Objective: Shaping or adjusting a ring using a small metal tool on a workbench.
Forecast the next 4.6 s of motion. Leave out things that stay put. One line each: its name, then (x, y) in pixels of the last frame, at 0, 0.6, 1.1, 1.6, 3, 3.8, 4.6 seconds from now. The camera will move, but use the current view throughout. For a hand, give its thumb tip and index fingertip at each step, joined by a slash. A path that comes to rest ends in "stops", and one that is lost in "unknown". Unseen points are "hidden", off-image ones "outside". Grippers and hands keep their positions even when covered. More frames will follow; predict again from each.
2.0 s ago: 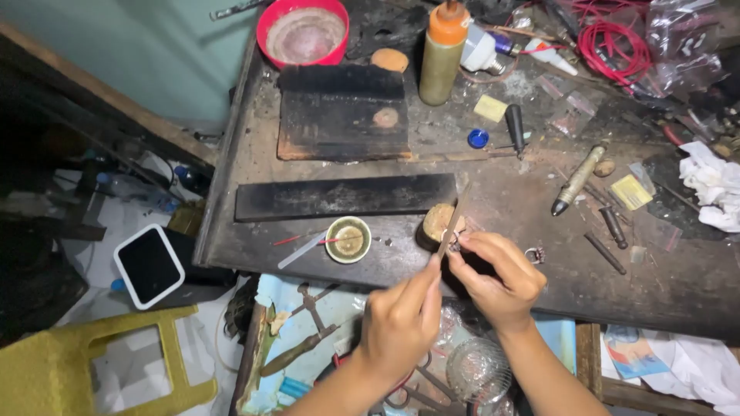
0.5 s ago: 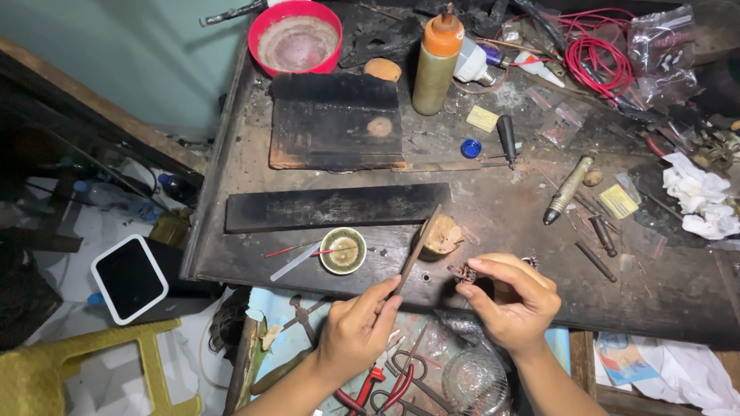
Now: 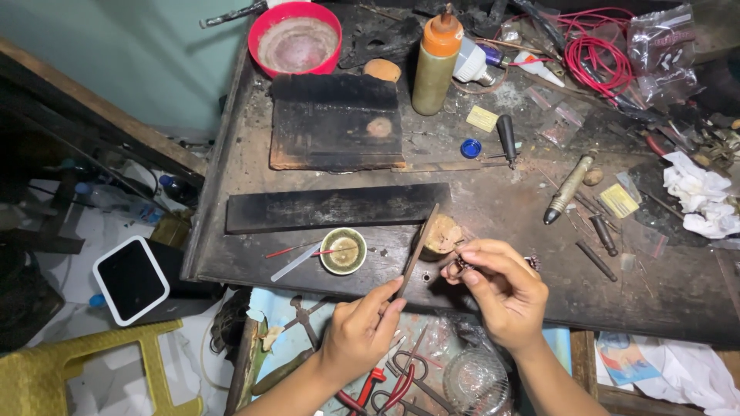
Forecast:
long flat metal file: (417, 248) (418, 248) (417, 249) (418, 249) (418, 251) (436, 266) (451, 222)
metal ring with ornate setting: (458, 266) (450, 266) (444, 265) (443, 268) (448, 260) (452, 252) (451, 250)
left hand: (401, 306)/(398, 281) (401, 305)/(399, 280) (401, 306)/(399, 281) (401, 308)/(398, 281) (404, 310)/(402, 284) (414, 327)/(414, 304) (429, 281)/(434, 259)
right hand: (469, 271)/(465, 259) (446, 288)/(454, 258) (447, 283)/(453, 255) (442, 284)/(448, 262) (438, 273)/(461, 259) (449, 259)/(460, 253) (462, 254)/(461, 258)

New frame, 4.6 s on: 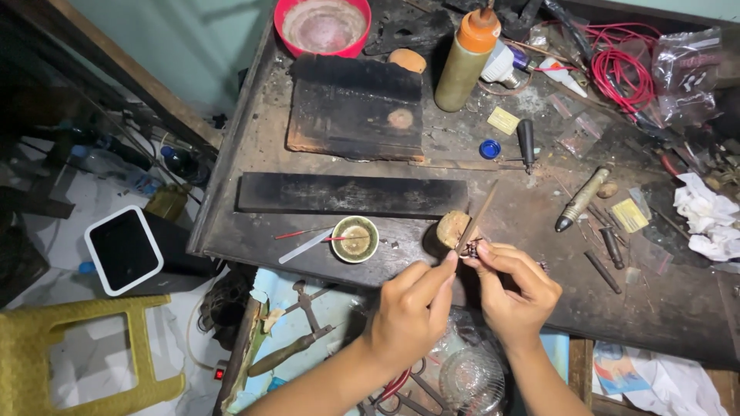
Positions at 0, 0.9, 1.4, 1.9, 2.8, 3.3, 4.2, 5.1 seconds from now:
long flat metal file: (475, 220) (480, 212) (479, 213) (468, 237) (483, 210) (474, 231) (468, 250) (469, 251)
left hand: (447, 277)/(455, 255) (453, 270)/(460, 248) (451, 275)/(459, 252) (446, 297)/(454, 274) (456, 267)/(463, 244) (451, 290)/(457, 265) (447, 315)/(454, 289) (446, 317)/(452, 291)

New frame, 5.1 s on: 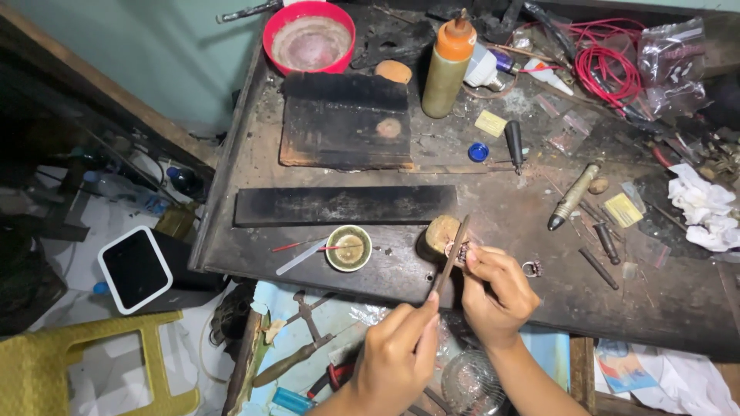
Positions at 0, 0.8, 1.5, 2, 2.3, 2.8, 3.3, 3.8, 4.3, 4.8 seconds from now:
long flat metal file: (452, 254) (458, 224) (454, 247) (453, 248) (450, 215) (456, 222) (458, 231) (454, 240) (449, 244) (446, 247)
left hand: (433, 321)/(437, 294) (439, 286)/(444, 261) (433, 306)/(436, 284) (432, 306)/(436, 281) (431, 277)/(434, 253) (436, 279)/(441, 259) (436, 290)/(442, 271) (428, 302)/(435, 282) (421, 300)/(430, 280) (422, 305)/(427, 283)

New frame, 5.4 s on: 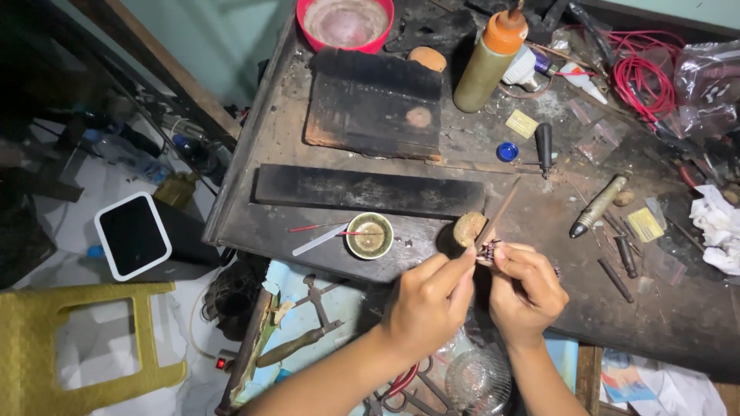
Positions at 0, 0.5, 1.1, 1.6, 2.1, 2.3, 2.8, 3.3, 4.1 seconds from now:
long flat metal file: (496, 216) (504, 215) (506, 247) (509, 247) (512, 242) (521, 212) (505, 205) (511, 233) (508, 237)
metal ring with ornate setting: (487, 251) (487, 251) (492, 250) (493, 250) (491, 251) (489, 251) (487, 250) (516, 292) (506, 286)
left hand: (467, 269)/(474, 248) (468, 271)/(474, 249) (463, 309)/(470, 289) (461, 308)/(467, 289) (462, 299)/(468, 279) (471, 269)/(477, 251) (457, 267)/(459, 245) (462, 292)/(464, 272) (464, 296)/(463, 273)
right hand: (500, 252)/(497, 265) (502, 254)/(499, 264) (500, 253)/(497, 263) (499, 254)/(498, 262) (500, 256)/(497, 264) (502, 254)/(499, 265) (496, 254)/(502, 256) (505, 296)/(534, 308) (502, 295)/(528, 293)

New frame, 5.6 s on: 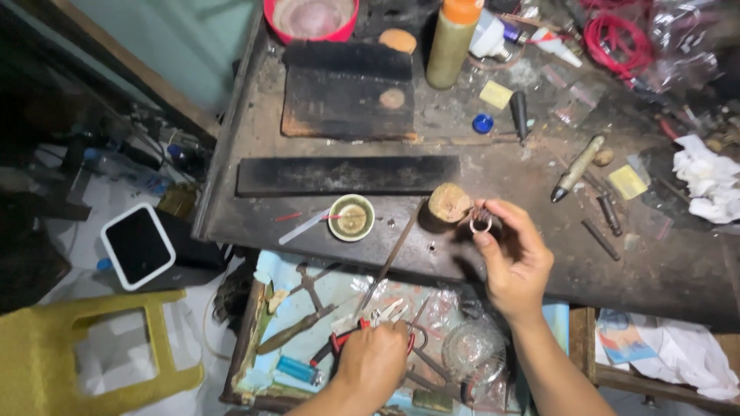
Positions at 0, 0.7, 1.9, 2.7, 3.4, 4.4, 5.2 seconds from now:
metal ring with ornate setting: (481, 221) (427, 188) (433, 196) stops
left hand: (389, 349)/(395, 343) (387, 314)/(390, 321) (391, 250)/(406, 232) (399, 256)/(413, 235) (401, 247)/(415, 228) (395, 257)/(407, 236) (392, 252)/(408, 233)
right hand: (479, 231)/(488, 207) (438, 195)/(425, 178) (439, 200)/(426, 187) (442, 201)/(429, 187) (443, 203)/(427, 187) (445, 201)/(428, 187) (442, 205)/(433, 183)

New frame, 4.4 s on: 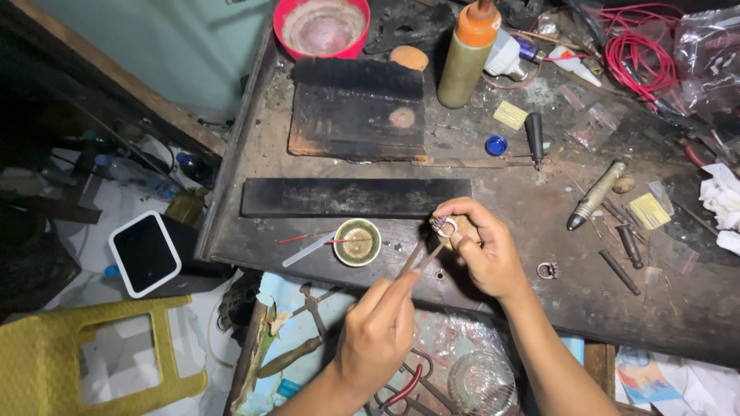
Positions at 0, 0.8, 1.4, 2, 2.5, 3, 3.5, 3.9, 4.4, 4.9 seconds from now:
left hand: (402, 292)/(416, 271) (400, 286)/(417, 267) (399, 288)/(415, 267) (396, 279)/(417, 259) (397, 275)/(416, 256) (396, 281)/(415, 262) (401, 273)/(418, 254) (395, 279)/(412, 258) (400, 268)/(419, 251) (398, 274)/(413, 254)

